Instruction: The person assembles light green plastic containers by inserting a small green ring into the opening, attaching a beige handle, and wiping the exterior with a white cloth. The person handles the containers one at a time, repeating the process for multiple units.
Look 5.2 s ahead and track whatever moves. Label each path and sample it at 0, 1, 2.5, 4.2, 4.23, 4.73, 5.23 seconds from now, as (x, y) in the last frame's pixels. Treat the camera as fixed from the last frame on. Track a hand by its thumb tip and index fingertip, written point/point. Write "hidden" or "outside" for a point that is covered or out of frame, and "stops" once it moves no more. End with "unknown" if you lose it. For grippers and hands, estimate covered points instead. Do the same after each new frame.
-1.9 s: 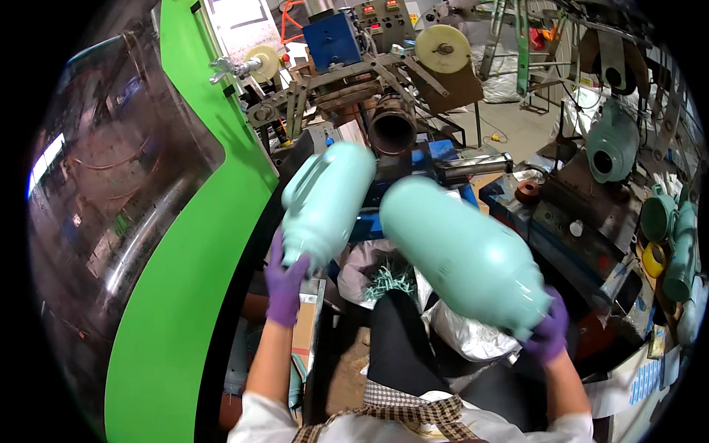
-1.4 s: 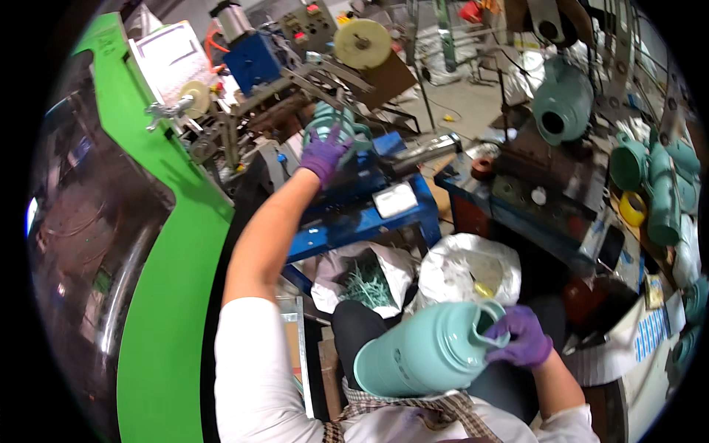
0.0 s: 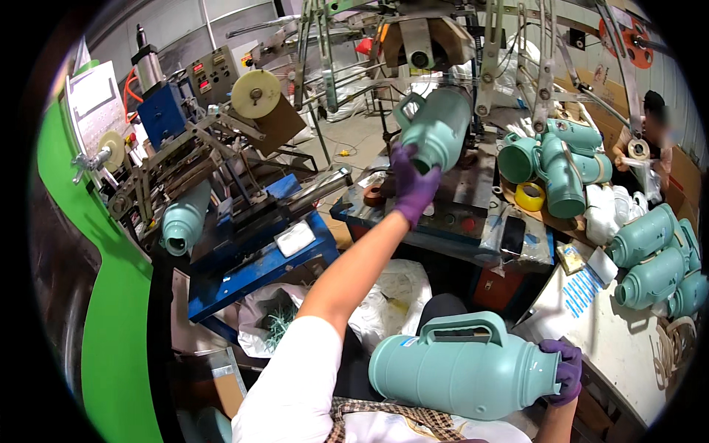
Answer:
light green plastic container: (460, 374) (433, 123) stops
light green plastic container: (436, 131) (391, 347) (347, 355) (365, 351) (364, 353) stops
beige plastic handle: hidden hidden (623, 294) (315, 302) (316, 277) (352, 231) (319, 301)
bunch of beige handles: (671, 349) (676, 342) (605, 333) (619, 333) stops
left hand: (436, 165)/(412, 145) (432, 296)/(423, 291) (329, 269)/(346, 276) (337, 274)/(346, 266) (336, 274)/(345, 265) (321, 280)/(348, 272) (321, 276)/(344, 270)
right hand: (547, 371)/(543, 347) (665, 355)/(674, 340) (647, 316)/(646, 302) (399, 267)/(395, 251) (407, 262)/(405, 248) (396, 281)/(376, 268) (369, 331)/(353, 311)

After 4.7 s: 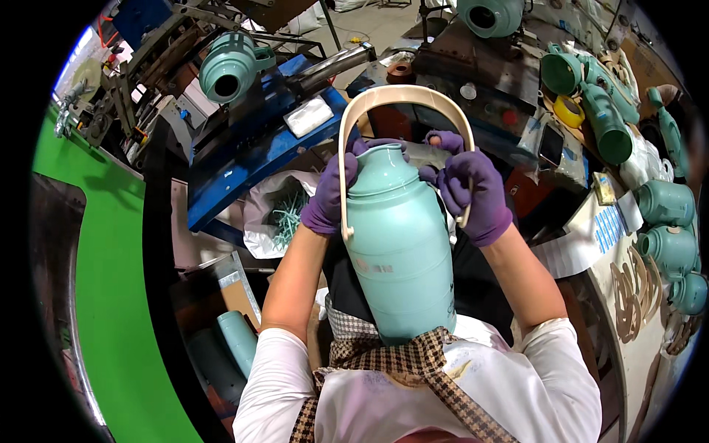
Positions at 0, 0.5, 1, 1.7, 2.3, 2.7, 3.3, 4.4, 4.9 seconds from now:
light green plastic container: (399, 249) (385, 253) (402, 248) (501, 246) (657, 143) (653, 131) stops
light green plastic container: (238, 341) (238, 341) (238, 341) (238, 341) (238, 341) (238, 341) (242, 341) (216, 294) (280, 263)
beige plastic handle: (404, 94) (361, 177) (426, 120) (492, 259) hidden hidden hidden hidden hidden
left hand: (357, 153)/(387, 147) (355, 149)/(381, 145) (379, 141)/(399, 156) (436, 300)/(455, 286) (383, 257)/(392, 261) (270, 326)/(277, 325) (266, 380)/(278, 372) (339, 295)/(290, 265) (368, 296)/(364, 263)
right hand: (456, 160)/(430, 142) (417, 219)/(401, 192) (453, 163)/(427, 148) (605, 216)/(586, 195) (666, 188)/(682, 164) unknown

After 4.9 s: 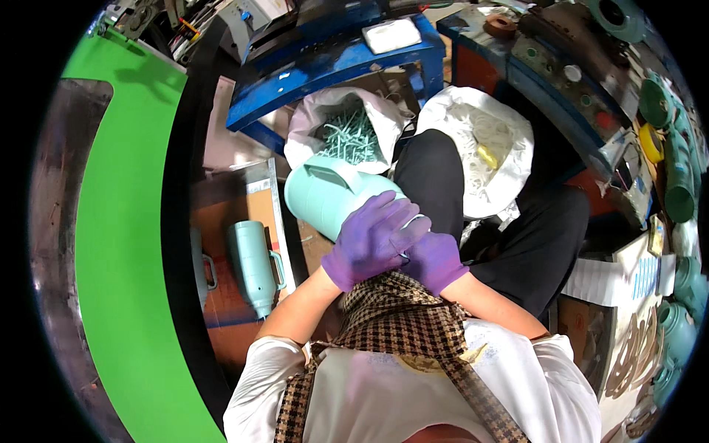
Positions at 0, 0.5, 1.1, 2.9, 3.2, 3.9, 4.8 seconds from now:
light green plastic container: (338, 199) (375, 103) (554, 159) (337, 174) (316, 92) (464, 212) (661, 290)
yellow utility knife: (487, 157) (487, 143) (487, 125) (498, 208) (501, 191) (506, 160) (506, 160)
left hand: (408, 250)/(420, 214) (373, 243)/(357, 200) (376, 218)/(359, 180) (394, 176)/(381, 145) (312, 135)/(274, 103) (342, 225)/(316, 176) (411, 229)/(408, 190)
right hand: (396, 262)/(393, 242) (478, 145)/(483, 131) (477, 130)/(481, 124) (490, 202)/(479, 183) (474, 173)/(470, 152) (436, 142)/(438, 139) (384, 231)/(382, 224)

